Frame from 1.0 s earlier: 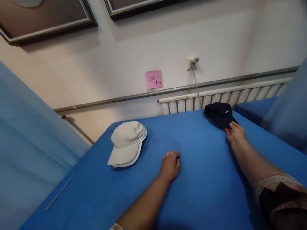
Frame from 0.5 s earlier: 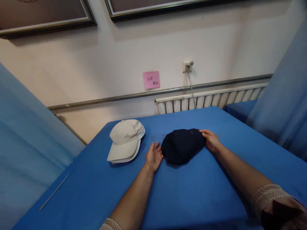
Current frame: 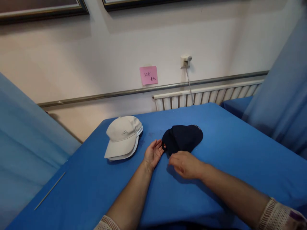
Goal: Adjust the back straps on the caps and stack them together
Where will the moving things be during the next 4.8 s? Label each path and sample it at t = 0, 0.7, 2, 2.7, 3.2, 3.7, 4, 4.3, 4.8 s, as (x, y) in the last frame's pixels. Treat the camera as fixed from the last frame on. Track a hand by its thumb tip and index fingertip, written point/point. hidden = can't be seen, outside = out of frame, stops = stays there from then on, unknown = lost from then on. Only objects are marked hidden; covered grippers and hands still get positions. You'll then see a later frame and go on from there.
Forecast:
navy baseball cap: (182, 138) (183, 135) (183, 135) (182, 136) (182, 135) (180, 134) (181, 134) (178, 135) (171, 141)
left hand: (157, 141)/(161, 141) (165, 144)/(165, 140) (174, 148)/(173, 148) (174, 150)/(174, 149) (169, 154)/(172, 154) (150, 141)/(151, 139) (173, 146)/(174, 149) (170, 145)/(168, 146) (153, 137)/(155, 137)
right hand: (179, 156)/(173, 154) (184, 144)/(179, 144) (175, 157)/(173, 151) (175, 157)/(175, 150) (173, 158)/(172, 153) (175, 151)/(174, 149) (177, 148)/(174, 145) (183, 143)/(180, 136) (188, 134)/(188, 136)

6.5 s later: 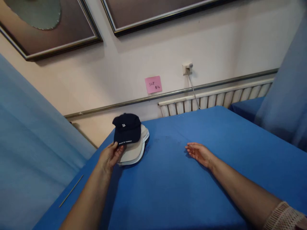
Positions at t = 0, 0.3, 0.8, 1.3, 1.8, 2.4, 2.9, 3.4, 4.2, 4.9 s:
navy baseball cap: (127, 128) (128, 133) stops
left hand: (119, 141)/(118, 138) (117, 149)/(117, 147) (122, 158)/(123, 159) (173, 159)/(173, 160) (171, 158)/(172, 159) (161, 137)/(167, 146) (147, 123)/(157, 136) (151, 123)/(159, 135) (155, 130)/(162, 141) (130, 153)/(128, 153)
right hand: (189, 147)/(188, 145) (189, 147)/(188, 145) (188, 147)/(187, 146) (183, 152)/(184, 150) (183, 154)/(183, 152) (199, 127)/(189, 137) (200, 111)/(194, 126) (199, 112)/(195, 127) (191, 121)/(189, 134) (185, 152)/(182, 152)

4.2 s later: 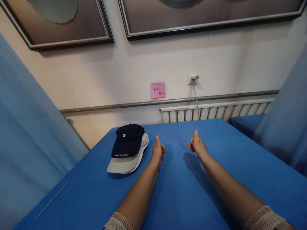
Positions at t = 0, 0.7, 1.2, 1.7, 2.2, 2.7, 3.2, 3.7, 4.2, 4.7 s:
navy baseball cap: (128, 140) (128, 140) (132, 133) (156, 145) (179, 156) (184, 159) (178, 156) (173, 148) (173, 150) (172, 150)
left hand: (158, 137)/(163, 149) (129, 159)/(127, 159) (131, 144)/(130, 147) unknown
right hand: (195, 132)/(192, 145) (185, 163)/(182, 163) (185, 159)/(184, 159) (207, 140)/(197, 143) (193, 146)/(193, 145) (197, 145)/(198, 148) (189, 155)/(189, 156) (194, 159)/(190, 158) (190, 166)/(187, 164) (188, 169)/(186, 168)

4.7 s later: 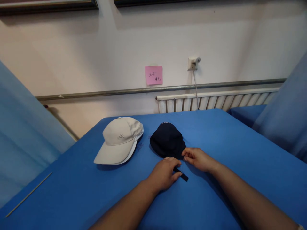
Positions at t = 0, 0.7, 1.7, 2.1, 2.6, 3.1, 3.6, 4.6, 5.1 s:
left hand: (181, 176)/(182, 169) (176, 161)/(177, 161) (175, 158)/(177, 159) (175, 158)/(177, 159) (175, 159)/(178, 158) (175, 157)/(177, 157) (174, 156)/(176, 157) (175, 159)/(177, 160) (174, 157)/(175, 159)
right hand: (185, 160)/(182, 159) (182, 155)/(182, 151) (180, 154)/(180, 153) (180, 155)/(181, 154) (181, 159)/(178, 155) (181, 157)/(179, 156) (181, 158)/(181, 154) (182, 160)/(178, 158) (181, 159)/(178, 156)

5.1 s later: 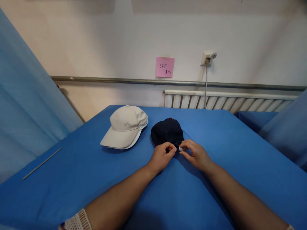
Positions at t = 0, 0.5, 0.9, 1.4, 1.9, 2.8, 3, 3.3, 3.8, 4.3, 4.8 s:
left hand: (176, 149)/(176, 152) (175, 151)/(176, 154) (176, 151)/(177, 153) (175, 151)/(176, 148) (175, 152)/(176, 147) (175, 151)/(175, 153) (175, 150)/(175, 150) (173, 150)/(175, 150) (175, 152)/(176, 149) (176, 156)/(176, 151) (176, 156)/(177, 152)

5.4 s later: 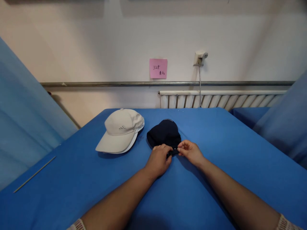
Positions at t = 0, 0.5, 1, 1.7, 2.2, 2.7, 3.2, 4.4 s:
left hand: (170, 156)/(174, 152) (172, 154)/(175, 150) (170, 150)/(171, 145) (170, 149)/(171, 145) (170, 150)/(172, 149) (172, 153)/(173, 147) (171, 151)/(172, 146) (172, 153)/(176, 149)
right hand: (176, 148)/(179, 148) (178, 145)/(180, 146) (181, 141)/(183, 143) (176, 149)/(177, 149) (172, 150)/(176, 153) (176, 146)/(176, 151) (176, 146)/(178, 150) (174, 150)/(176, 151)

